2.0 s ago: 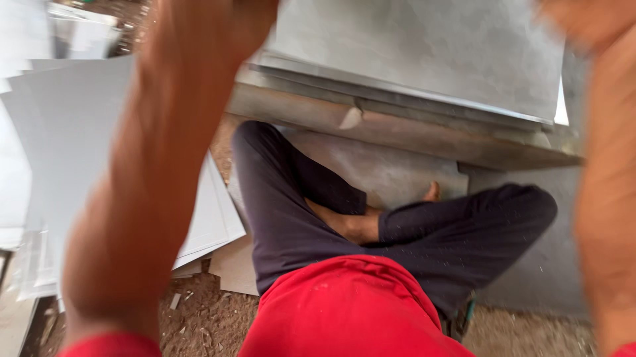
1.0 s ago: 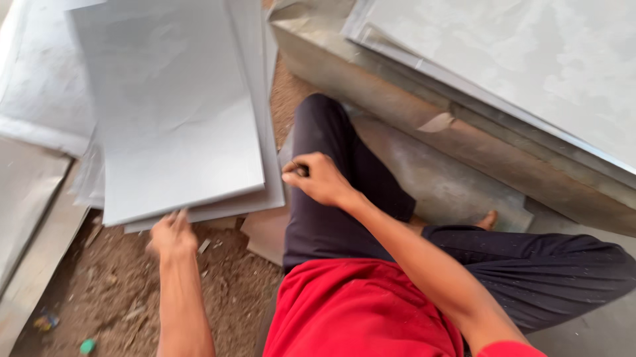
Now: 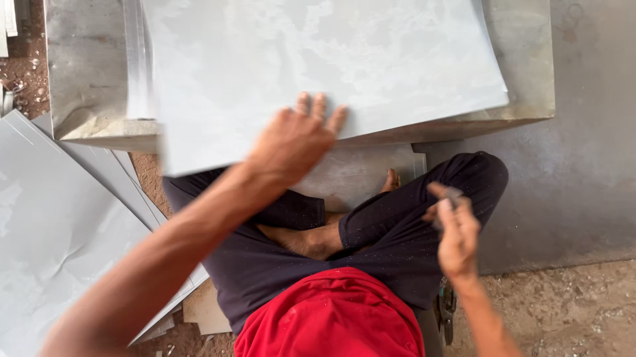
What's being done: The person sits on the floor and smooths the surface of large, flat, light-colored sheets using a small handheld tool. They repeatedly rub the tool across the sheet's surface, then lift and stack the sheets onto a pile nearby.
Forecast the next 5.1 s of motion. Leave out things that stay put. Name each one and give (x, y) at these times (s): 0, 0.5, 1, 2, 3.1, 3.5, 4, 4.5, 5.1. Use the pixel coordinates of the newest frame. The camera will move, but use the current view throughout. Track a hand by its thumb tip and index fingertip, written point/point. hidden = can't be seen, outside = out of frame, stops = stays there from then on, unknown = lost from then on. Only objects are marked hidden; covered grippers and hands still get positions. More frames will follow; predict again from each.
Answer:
small dark handheld tool: (449, 201) (444, 118) (451, 138) (463, 176) (480, 190) (486, 196) (406, 128) (345, 231) (360, 148)
mottled light gray sheet: (323, 60) (276, 71) (264, 77) (292, 93) (260, 97) (288, 114) (261, 115) (253, 111) (245, 114)
left hand: (302, 129)/(339, 101) (319, 156)/(370, 123) (325, 161)/(371, 121) (330, 154)/(379, 122) (314, 161)/(355, 123) (233, 168)/(288, 167) (270, 168)/(312, 133) (283, 172)/(315, 125) (283, 165)/(316, 111)
right hand: (447, 199)/(435, 185) (450, 127)/(453, 114) (403, 199)/(397, 199) (468, 192)/(458, 180) (423, 143)/(414, 137) (491, 196)/(485, 186) (411, 133)/(413, 125) (365, 225)/(348, 223) (357, 142)/(362, 147)

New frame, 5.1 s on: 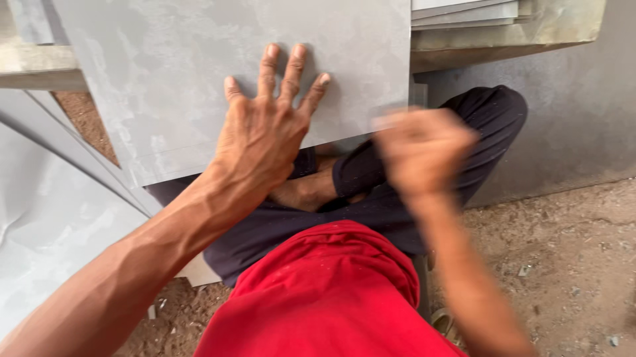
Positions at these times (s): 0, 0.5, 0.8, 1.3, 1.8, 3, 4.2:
small dark handheld tool: (386, 114) (417, 126) (401, 145) (387, 73) (449, 175) hidden (423, 139)
mottled light gray sheet: (243, 60) (248, 59) (238, 59) (224, 57) (191, 60) (192, 37) (201, 48)
left hand: (284, 132)/(330, 61) (285, 124)/(330, 72) (273, 124)/(315, 73) (275, 133)/(309, 95) (124, 142)/(222, 124) (287, 125)/(338, 85) (294, 121)/(349, 82)
right hand: (383, 106)/(388, 113) (411, 131)/(416, 127) (416, 131)/(416, 129) (395, 64)/(387, 64) (458, 172)/(457, 166) (410, 71)/(407, 71) (426, 148)/(434, 136)

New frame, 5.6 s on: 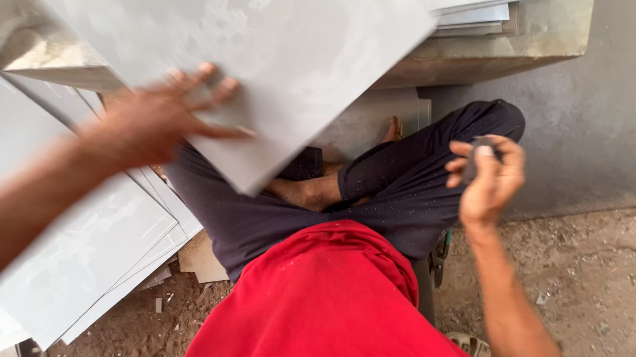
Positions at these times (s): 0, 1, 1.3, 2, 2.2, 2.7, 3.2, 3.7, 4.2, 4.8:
small dark handheld tool: (477, 159) (387, 120) (361, 109) (404, 124) (392, 127) (377, 94) (365, 114) (351, 137) (73, 219) (332, 181)
mottled light gray sheet: (243, 55) (220, 60) (208, 69) (233, 46) (245, 50) (192, 51) (182, 49) (123, 97) outside outside
left hand: (175, 125)/(248, 130) (252, 131)/(287, 83) (259, 130)/(296, 78) (262, 129)/(302, 85) (274, 125)/(315, 75) (214, 129)/(266, 93) (203, 128)/(258, 94) (156, 164)/(173, 171) outside/(10, 349) outside
right hand: (488, 142)/(482, 133) (337, 197)/(328, 198) (369, 114)/(376, 106) (414, 135)/(407, 131) (374, 117)/(381, 105) (385, 110)/(387, 98) (343, 184)/(338, 186) (314, 147)/(326, 146) (53, 237)/(84, 234) (329, 176)/(315, 173)

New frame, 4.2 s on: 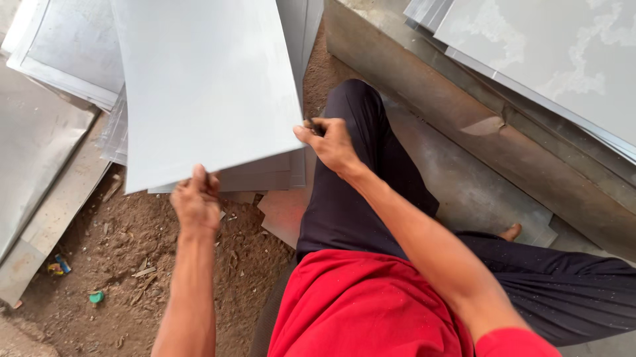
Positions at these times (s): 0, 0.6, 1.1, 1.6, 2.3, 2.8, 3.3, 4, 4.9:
small dark handheld tool: (314, 127) (514, 254) (587, 313) (583, 311) outside outside outside hidden outside
mottled light gray sheet: (204, 74) (384, 137) stops
light gray sheet with dark spot: (556, 55) outside outside outside outside outside (589, 105) (562, 121) (585, 135)
left hand: (193, 164)/(199, 173) outside (621, 142)/(612, 151) outside outside (606, 224)/outside (539, 219)/(631, 232) (562, 225)/outside (584, 233)/outside
right hand: (296, 129)/(307, 141) (518, 249)/(499, 236) (600, 311)/(576, 290) (595, 305)/(569, 287) outside outside outside (595, 338)/(592, 329) outside

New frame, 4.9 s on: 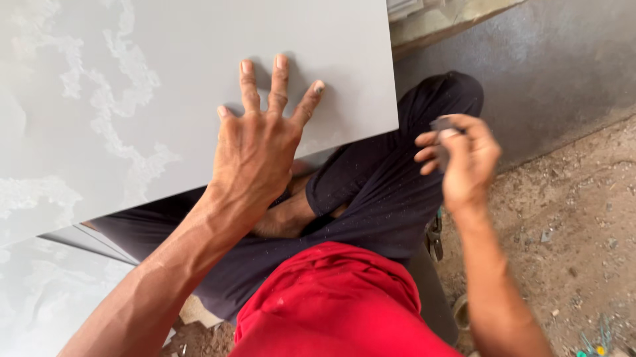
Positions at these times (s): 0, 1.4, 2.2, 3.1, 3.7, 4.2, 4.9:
small dark handheld tool: (443, 139) hidden (386, 106) (321, 147) (284, 171) (366, 152) (337, 154)
light gray sheet with dark spot: (179, 89) (149, 97) (185, 95) (170, 117) (192, 113) (178, 114) (168, 120)
left hand: (283, 145)/(316, 87) (255, 147)/(280, 96) (254, 152)/(263, 91) (221, 184)/(246, 124) (242, 169)/(268, 110) (234, 172)/(264, 120) (230, 169)/(255, 112)
right hand: (452, 133)/(445, 122) (352, 119)/(346, 114) (383, 114)/(379, 98) (312, 219)/(307, 209) (288, 162)/(290, 156) (374, 158)/(374, 147) (340, 162)/(343, 152)

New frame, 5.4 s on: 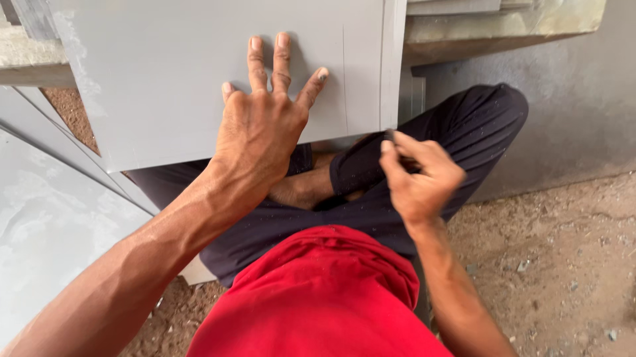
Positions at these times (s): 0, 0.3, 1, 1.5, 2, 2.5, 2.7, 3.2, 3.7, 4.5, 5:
small dark handheld tool: (393, 140) (302, 164) (379, 63) (380, 65) (381, 67) (401, 99) (409, 112) (430, 144) (469, 149) (381, 45) (408, 147)
light gray sheet with dark spot: (234, 60) (236, 58) (216, 42) (212, 41) (225, 44) (218, 53) (207, 48) (189, 59) (164, 34) (155, 52) (172, 58)
left hand: (278, 129)/(326, 75) (289, 125)/(330, 70) (271, 119)/(315, 85) (273, 117)/(316, 76) (280, 115)/(323, 80) (276, 118)/(318, 78) (274, 120)/(319, 79) (191, 144)/(264, 136) (282, 80)/(334, 28) (258, 140)/(305, 102) (287, 127)/(335, 78)
right hand: (402, 150)/(410, 140) (325, 162)/(334, 146) (383, 67)/(380, 66) (371, 109)/(357, 106) (390, 76)/(384, 77) (373, 67)/(362, 67) (389, 68)/(383, 68) (438, 149)/(439, 139) (473, 152)/(481, 134) (400, 39)/(388, 44) (405, 154)/(411, 146)

